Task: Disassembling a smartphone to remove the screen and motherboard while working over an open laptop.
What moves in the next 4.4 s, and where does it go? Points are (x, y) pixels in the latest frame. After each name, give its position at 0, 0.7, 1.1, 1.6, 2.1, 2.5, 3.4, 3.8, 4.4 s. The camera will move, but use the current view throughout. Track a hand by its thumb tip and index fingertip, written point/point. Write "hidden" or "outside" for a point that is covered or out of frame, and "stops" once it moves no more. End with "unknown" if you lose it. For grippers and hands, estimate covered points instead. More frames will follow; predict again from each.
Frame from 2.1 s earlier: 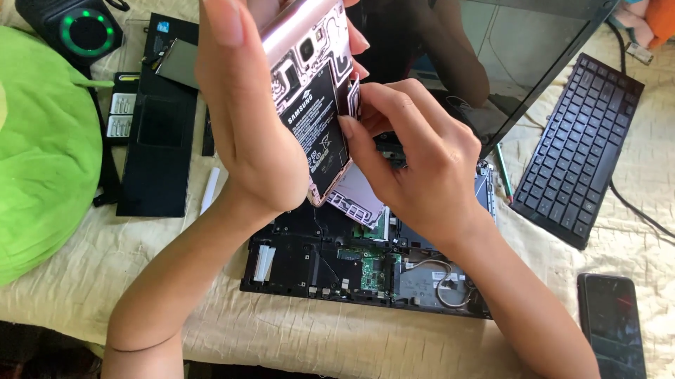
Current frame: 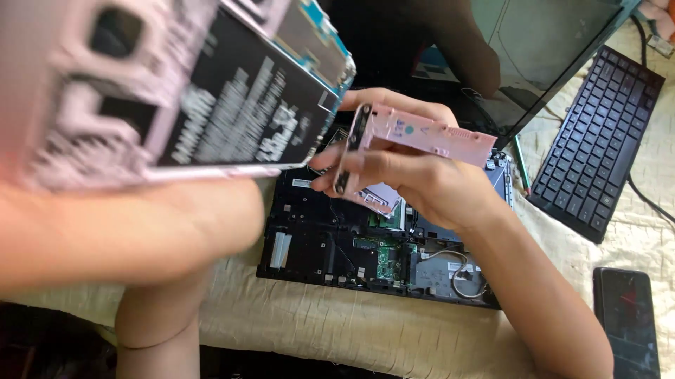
Samsung smartphone chassis with battery: (216, 100) (183, 18) (275, 42) (392, 72) (422, 61) (422, 62) (421, 45) (422, 42) (437, 48)
pink L-shaped lower phone cover: (401, 139) (360, 233) stops
pink upper phone cover with camera window: (116, 63) hidden hidden (385, 18) (405, 23) (402, 24) (398, 13) (393, 19) (411, 19)
right hand: (348, 170)/(335, 118) (356, 214)/(345, 177) (346, 161)/(349, 88) (422, 104)/(419, 120) (434, 93)/(433, 103) (434, 94)/(449, 141) (423, 83)/(439, 118) (414, 79)/(437, 117) (433, 81)/(438, 104)

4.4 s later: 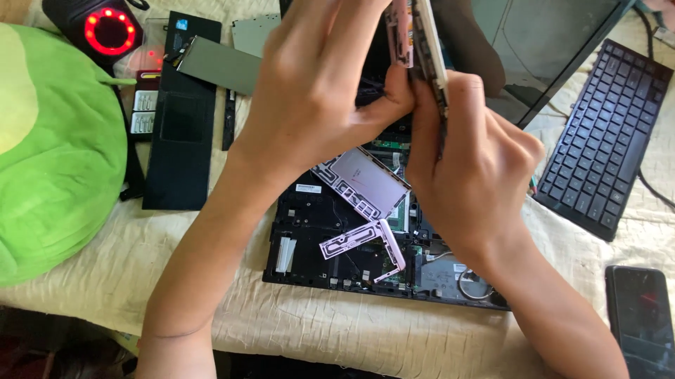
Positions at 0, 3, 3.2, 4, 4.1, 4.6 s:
Samsung smartphone chassis with battery: (427, 53) (412, 74) (426, 61) (416, 53) (375, 75) (297, 210)
pink upper phone cover with camera window: (400, 26) (404, 26) (462, 16) outside (377, 14) (327, 190)
right hand: (426, 85)/(432, 107) (423, 86)/(457, 129) (450, 66)/(463, 102) (407, 74)/(408, 75) (378, 97)/(410, 78) (324, 194)/(322, 157)

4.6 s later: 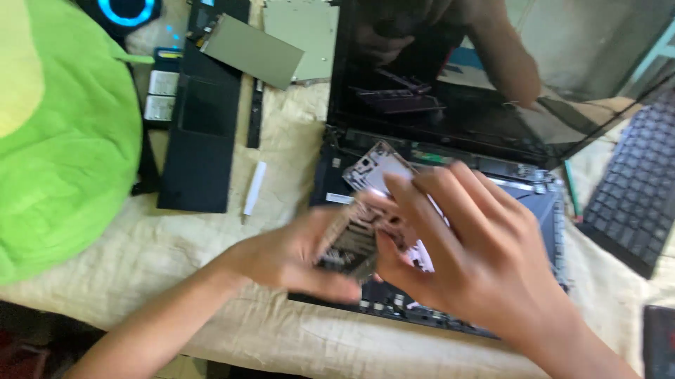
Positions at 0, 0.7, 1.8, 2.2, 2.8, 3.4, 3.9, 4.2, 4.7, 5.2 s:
Samsung smartphone chassis with battery: (353, 240) (489, 249) (462, 158) (457, 133) (470, 137) (486, 149) (500, 181) (497, 200) (493, 243) (472, 253)
pink upper phone cover with camera window: (388, 219) (596, 218) (601, 212) (586, 211) (540, 241) (538, 225) stops
left hand: (359, 296)/(393, 246) (485, 305)/(519, 206) (459, 127)/(491, 161) (425, 90)/(496, 139) (480, 156)/(499, 146) (484, 210)/(515, 150) (487, 250)/(532, 159) (481, 247)/(531, 168) (489, 230)/(527, 171) (498, 312)/(527, 187)
right hand: (384, 223)/(390, 183) (506, 237)/(543, 213) (542, 258)/(569, 211) (525, 243)/(550, 205) (525, 236)/(516, 222) (522, 227)/(525, 214) (520, 230)/(522, 215) (515, 256)/(510, 244) (497, 284)/(479, 266) (508, 303)/(471, 285)

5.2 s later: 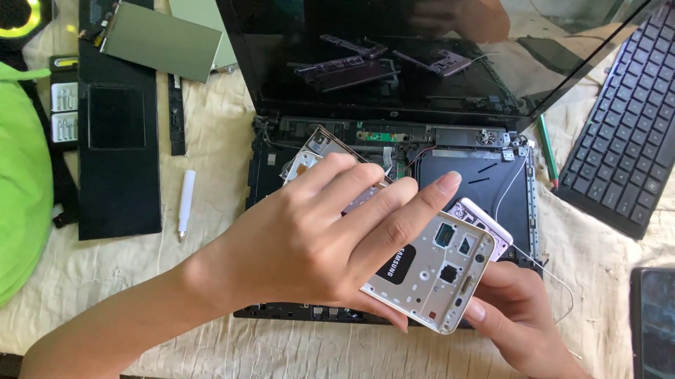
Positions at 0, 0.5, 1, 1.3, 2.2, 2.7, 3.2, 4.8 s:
Samsung smartphone chassis with battery: (411, 255) (401, 220) (365, 182) (378, 204) (402, 267) (398, 250) (399, 212) (234, 48)
left hand: (423, 338)/(449, 182) (327, 248)/(438, 177) (281, 206)/(402, 200) (276, 230)/(413, 227) (379, 329)/(452, 196) (371, 308)/(445, 179) (357, 255)/(435, 162) (58, 60)/(157, 8)
right hand: (463, 301)/(429, 280) (462, 300)/(427, 294) (446, 297)/(414, 299) (435, 307)/(402, 308) (427, 313)/(406, 271) (421, 309)/(408, 323) (420, 310)/(390, 303) (367, 164)/(353, 136)

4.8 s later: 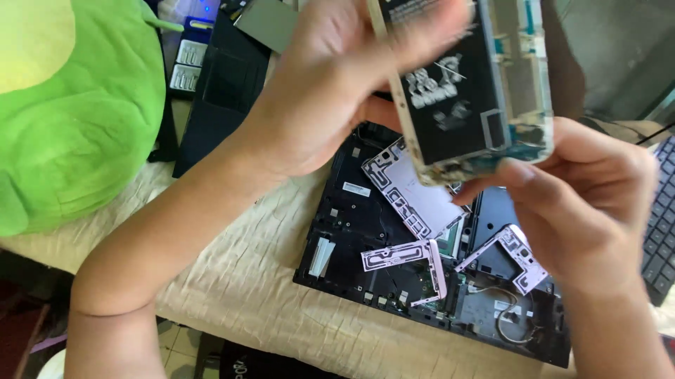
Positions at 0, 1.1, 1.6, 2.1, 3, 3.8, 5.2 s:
Samsung smartphone chassis with battery: (464, 58) (420, 117) (401, 87) (425, 113) (438, 90) (448, 125) (416, 155)
left hand: (441, 38)/(450, 20) (395, 141)/(413, 73) (402, 138)/(363, 72) (417, 159)/(419, 109) (439, 82)/(426, 52) (457, 171)/(437, 211) (418, 243)/(450, 170)
right hand: (506, 168)/(484, 147) (531, 227)/(537, 213) (506, 187)/(540, 140) (498, 197)/(516, 180) (489, 171)/(481, 128) (582, 176)/(567, 59) (541, 164)/(538, 81)

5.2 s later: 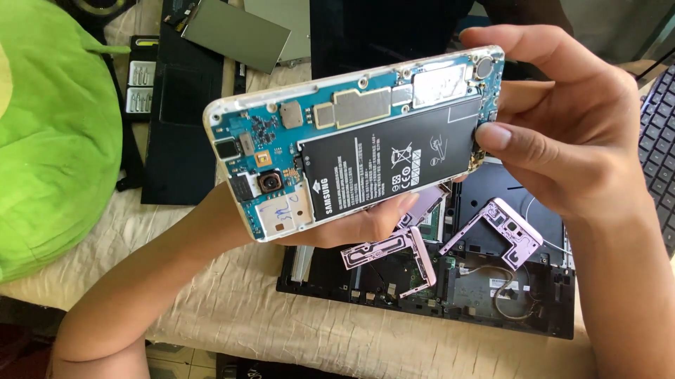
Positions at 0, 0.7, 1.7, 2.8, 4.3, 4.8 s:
Samsung smartphone chassis with battery: (359, 145) (396, 84) (343, 82) (369, 99) (412, 133) (357, 105)
left hand: (374, 237)/(399, 154) (381, 147)/(395, 156) (273, 32)/(405, 45) (321, 63)/(423, 86) (355, 101)/(421, 131) (300, 71)/(400, 83)
right hand: (488, 134)/(475, 43) (549, 106)/(558, 91) (418, 121)/(424, 115) (407, 281)/(429, 192) (358, 294)/(411, 189) (376, 215)/(462, 113)

